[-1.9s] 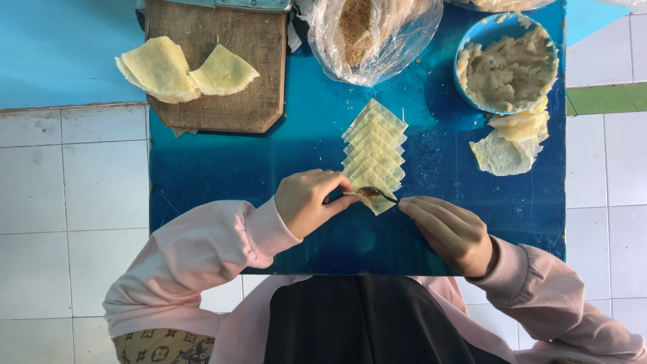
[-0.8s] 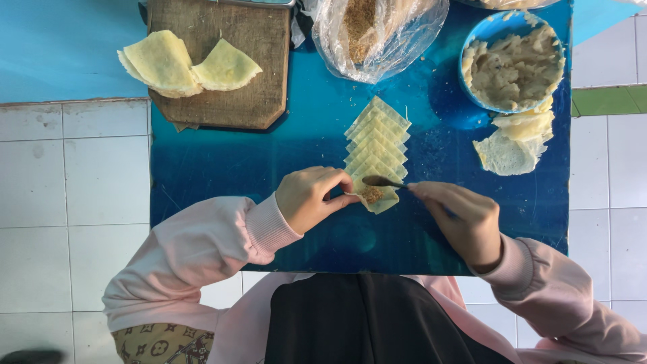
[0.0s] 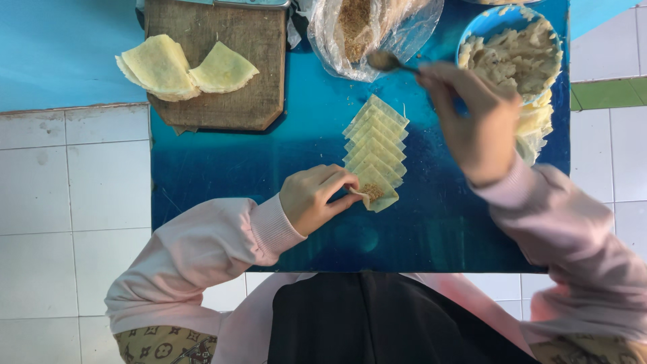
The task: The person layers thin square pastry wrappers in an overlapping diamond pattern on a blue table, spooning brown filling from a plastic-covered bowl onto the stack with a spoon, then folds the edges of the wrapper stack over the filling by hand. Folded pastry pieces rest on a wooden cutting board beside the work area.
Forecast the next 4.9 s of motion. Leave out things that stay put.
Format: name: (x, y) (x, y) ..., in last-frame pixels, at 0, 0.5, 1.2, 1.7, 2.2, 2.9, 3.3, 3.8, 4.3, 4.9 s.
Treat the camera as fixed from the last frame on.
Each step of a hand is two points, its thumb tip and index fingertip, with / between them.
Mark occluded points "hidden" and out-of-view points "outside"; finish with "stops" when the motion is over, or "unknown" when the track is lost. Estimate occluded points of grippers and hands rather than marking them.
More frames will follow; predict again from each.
small dark spoon: (392, 64) (355, 28) stops
left hand: (362, 199)/(352, 185) (362, 198)/(356, 183) (367, 208)/(366, 193) (367, 215)/(363, 194) (365, 216)/(360, 194) (360, 216)/(354, 200) (366, 215)/(359, 197) (364, 198)/(362, 192) (358, 205)/(360, 195) (357, 199)/(355, 193)
right hand: (430, 85)/(430, 76) (391, 141)/(390, 122) (413, 207)/(395, 191) (391, 208)/(380, 188) (399, 211)/(377, 195) (398, 214)/(379, 206) (387, 208)/(383, 194) (385, 204)/(381, 190) (401, 205)/(381, 190) (384, 203)/(381, 191)

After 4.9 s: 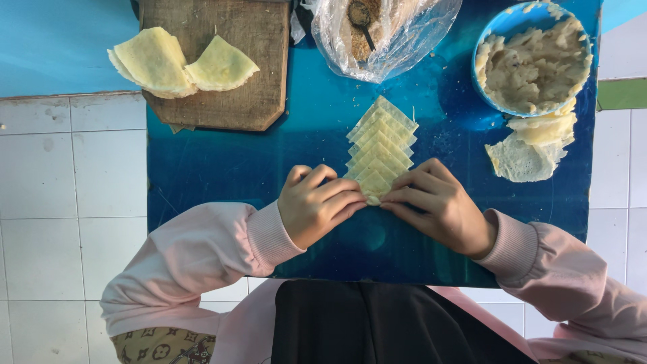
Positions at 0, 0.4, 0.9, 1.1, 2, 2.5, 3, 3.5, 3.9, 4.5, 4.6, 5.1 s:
right hand: (388, 211)/(386, 198) (386, 204)/(396, 193) (390, 201)/(389, 190) (395, 202)/(384, 192) (376, 207)/(386, 193) (379, 211)/(385, 191) (392, 202)/(390, 190) (373, 235)/(365, 204) (374, 247)/(361, 209) (386, 235)/(376, 210) (385, 233)/(376, 207) (390, 209)/(388, 200)

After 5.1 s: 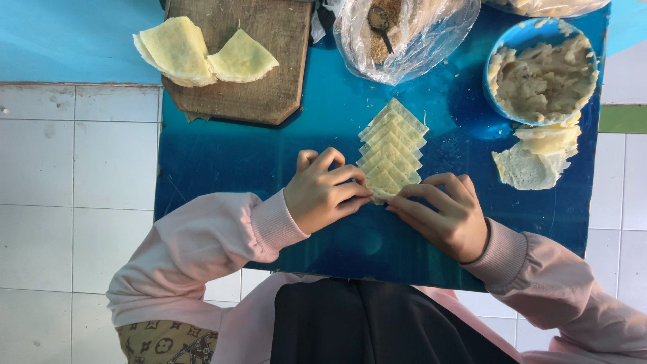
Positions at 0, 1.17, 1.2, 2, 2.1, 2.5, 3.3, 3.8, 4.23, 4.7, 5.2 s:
thin pale yellow pastry wrapper: (381, 192) (378, 193) (378, 193) (379, 188) (380, 187) (379, 187) (380, 186) (368, 179) (367, 179) (370, 178) (374, 177)
left hand: (367, 202)/(364, 194) (365, 192)/(364, 189) (365, 192)/(364, 190) (370, 192)/(363, 186) (371, 188)/(362, 183) (370, 186)/(360, 180) (366, 188)/(361, 182) (362, 183)/(356, 175) (359, 185)/(348, 174) (362, 181)/(360, 172) (365, 177)/(361, 171)
right hand: (395, 210)/(394, 200) (389, 206)/(395, 191) (389, 206)/(395, 191) (388, 201)/(394, 187) (390, 197)/(396, 187) (387, 199)/(394, 185) (392, 194)/(402, 184) (395, 193)/(378, 180) (379, 195)/(378, 183) (379, 188)/(377, 178) (384, 188)/(383, 176)

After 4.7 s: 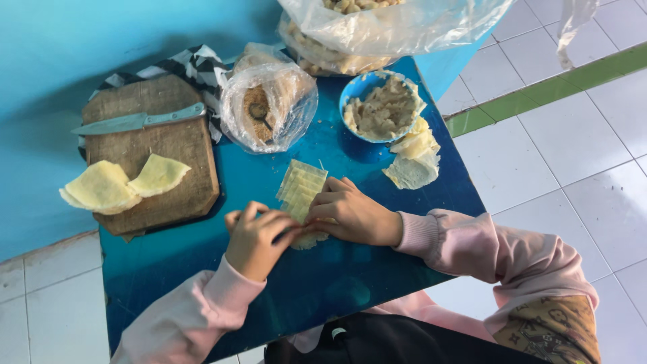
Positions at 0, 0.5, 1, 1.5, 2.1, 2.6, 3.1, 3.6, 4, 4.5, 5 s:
thin pale yellow pastry wrapper: (303, 226) (306, 224) (305, 223) (305, 212) (301, 196) outside outside hidden hidden hidden hidden
left hand: (299, 232)/(294, 226) (300, 228)/(294, 224) (300, 231)/(294, 221) (295, 224)/(291, 217) (317, 248)/(313, 240) (325, 246)/(320, 243) (326, 247)/(320, 245) (334, 247)/(325, 248) (337, 248)/(329, 250) (323, 241)/(323, 235) (309, 236)/(305, 232)
right hand: (312, 232)/(308, 224) (315, 230)/(311, 221) (315, 229)/(308, 219) (317, 223)/(307, 214) (306, 202)/(306, 195) outside outside outside (181, 156)/(180, 144) (236, 109)/(239, 104) (276, 130)/(273, 109)

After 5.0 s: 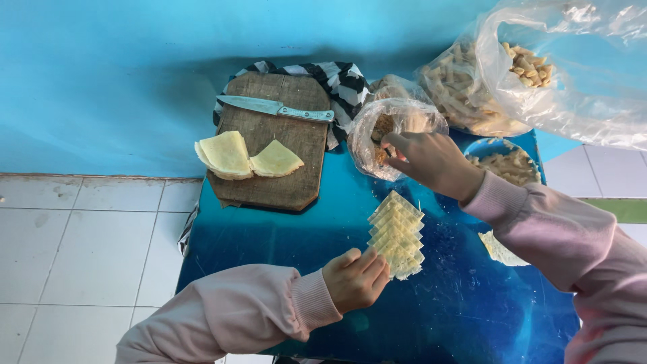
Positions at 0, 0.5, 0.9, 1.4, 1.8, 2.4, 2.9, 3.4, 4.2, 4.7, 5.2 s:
small dark spoon: (385, 145) (389, 126) (387, 135) (387, 135) (389, 135) (409, 170) (404, 259) (404, 262) (407, 262) (414, 248) (384, 143)
left hand: (382, 274)/(378, 267) (373, 273)/(369, 262) (366, 265)/(362, 258) (362, 264)/(362, 256) (365, 265)/(373, 254) (361, 270)/(377, 263) (372, 275)/(373, 265) (374, 268)/(372, 261) (370, 270)/(370, 263) (372, 272)/(374, 264) (375, 272)/(377, 263)
right hand: (386, 163)/(388, 142) (396, 127)/(396, 120) (398, 140)/(394, 133) (402, 137)/(400, 130) (405, 136)/(403, 131) (441, 176)/(432, 171) (431, 268)/(423, 255) (432, 281)/(424, 269) (436, 272)/(425, 261) (445, 253)/(435, 240) (385, 150)/(392, 141)

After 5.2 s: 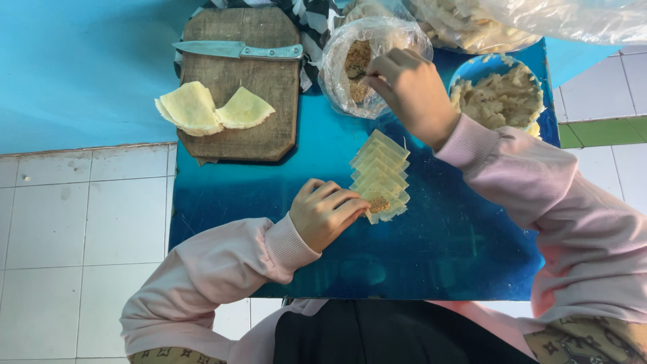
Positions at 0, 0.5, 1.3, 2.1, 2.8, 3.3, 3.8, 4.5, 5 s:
left hand: (361, 213)/(362, 204) (366, 214)/(368, 205) (370, 216)/(374, 205) (372, 222)/(372, 208) (371, 223)/(369, 209) (369, 222)/(369, 208) (370, 230)/(370, 206) (374, 209)/(369, 205) (369, 211)/(367, 204)
right hand: (364, 82)/(370, 69) (416, 211)/(408, 196) (416, 214)/(397, 199) (396, 214)/(386, 203) (400, 224)/(381, 206) (401, 224)/(380, 205) (409, 230)/(386, 217) (392, 212)/(387, 199) (395, 216)/(381, 204)

